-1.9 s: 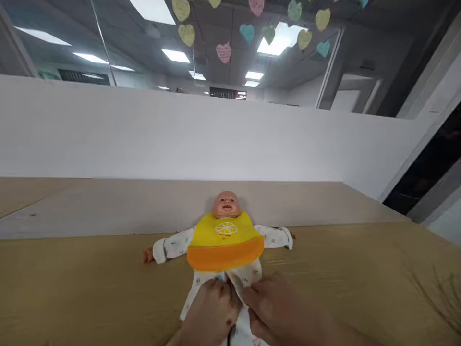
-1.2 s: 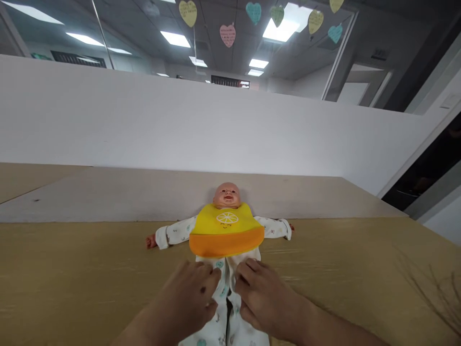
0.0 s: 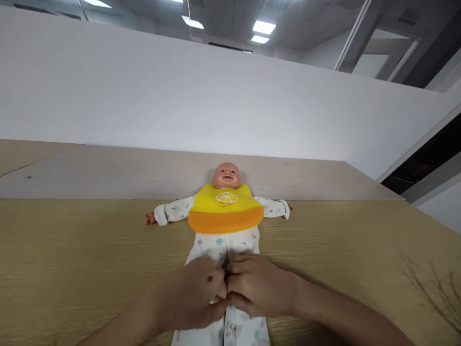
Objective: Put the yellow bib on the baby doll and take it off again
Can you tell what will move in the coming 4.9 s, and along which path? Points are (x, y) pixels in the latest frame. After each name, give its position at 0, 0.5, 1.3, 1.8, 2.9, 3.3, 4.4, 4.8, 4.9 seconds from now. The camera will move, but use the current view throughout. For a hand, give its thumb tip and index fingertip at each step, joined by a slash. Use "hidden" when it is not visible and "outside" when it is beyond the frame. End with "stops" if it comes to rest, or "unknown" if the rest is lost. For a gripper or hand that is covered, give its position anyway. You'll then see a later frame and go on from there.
left hand: (218, 304)/(208, 312) (188, 226)/(168, 235) (191, 215)/(184, 235) (193, 214)/(188, 232) (194, 218)/(190, 234) stops
right hand: (227, 300)/(233, 298) (273, 223)/(285, 224) (260, 230)/(267, 230) (265, 215)/(274, 226) (258, 220)/(264, 226) (261, 219)/(263, 227) (258, 219)/(262, 228) stops

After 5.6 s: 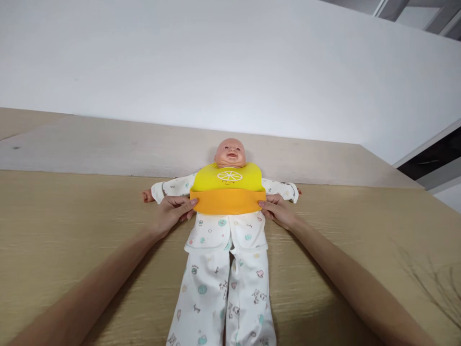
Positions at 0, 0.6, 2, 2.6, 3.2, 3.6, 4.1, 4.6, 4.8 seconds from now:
left hand: (199, 200)/(189, 218) (194, 196)/(185, 216) (193, 190)/(188, 214) (196, 192)/(189, 215) (197, 195)/(192, 215) (192, 191)/(192, 210) (190, 193)/(194, 198) (193, 195)/(194, 203) (196, 195)/(194, 203)
right hand: (258, 202)/(268, 213) (269, 198)/(268, 211) (263, 191)/(266, 205) (258, 195)/(257, 201) (256, 197)/(259, 202) (266, 191)/(265, 204) (264, 194)/(257, 200) (262, 192)/(266, 204) (260, 191)/(262, 203)

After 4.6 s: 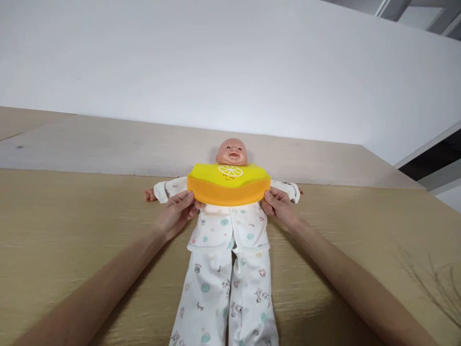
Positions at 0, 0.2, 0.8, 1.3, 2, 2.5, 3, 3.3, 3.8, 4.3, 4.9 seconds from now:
left hand: (196, 194)/(196, 203) (199, 195)/(197, 202) (202, 194)/(195, 212) (206, 198)/(196, 213) (206, 195)/(198, 212) (204, 195)/(198, 209) (203, 196)/(197, 210) (198, 197)/(199, 209) (200, 197)/(199, 205) (203, 197)/(195, 212) (193, 197)/(192, 211)
right hand: (265, 192)/(268, 203) (262, 190)/(265, 202) (257, 192)/(264, 202) (256, 195)/(263, 203) (258, 193)/(264, 204) (262, 189)/(268, 205) (267, 187)/(269, 204) (269, 186)/(271, 203) (267, 189)/(267, 202) (259, 192)/(264, 203) (263, 199)/(270, 212)

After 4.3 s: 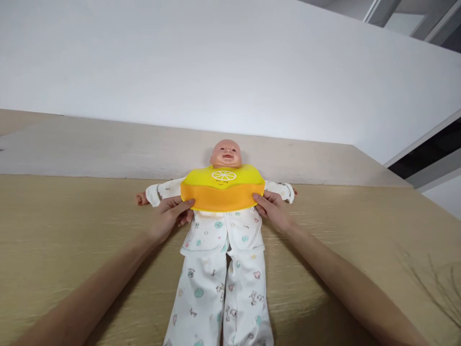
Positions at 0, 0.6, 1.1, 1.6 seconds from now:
left hand: (196, 200)/(189, 216) (186, 200)/(186, 215) (181, 190)/(177, 214) (183, 164)/(184, 170)
right hand: (253, 194)/(259, 205) (257, 201)/(264, 213) (264, 188)/(264, 206) (264, 173)/(267, 183)

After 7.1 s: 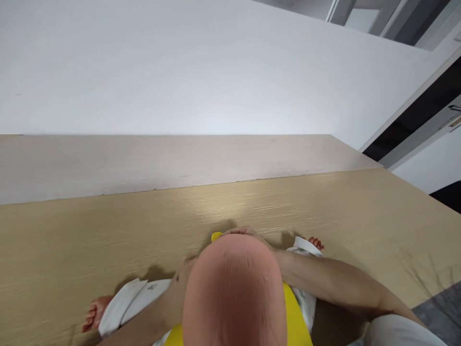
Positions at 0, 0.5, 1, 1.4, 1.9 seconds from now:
yellow bib with orange pocket: hidden hidden (232, 335) (232, 326) (233, 326)

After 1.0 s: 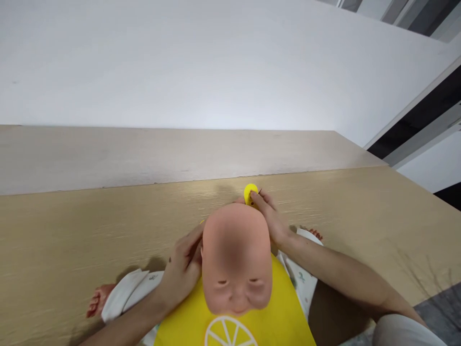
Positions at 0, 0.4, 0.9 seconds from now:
yellow bib with orange pocket: (234, 329) (234, 319) (234, 318)
left hand: (204, 243)/(220, 226) (204, 239)/(218, 228) (204, 237)/(214, 216)

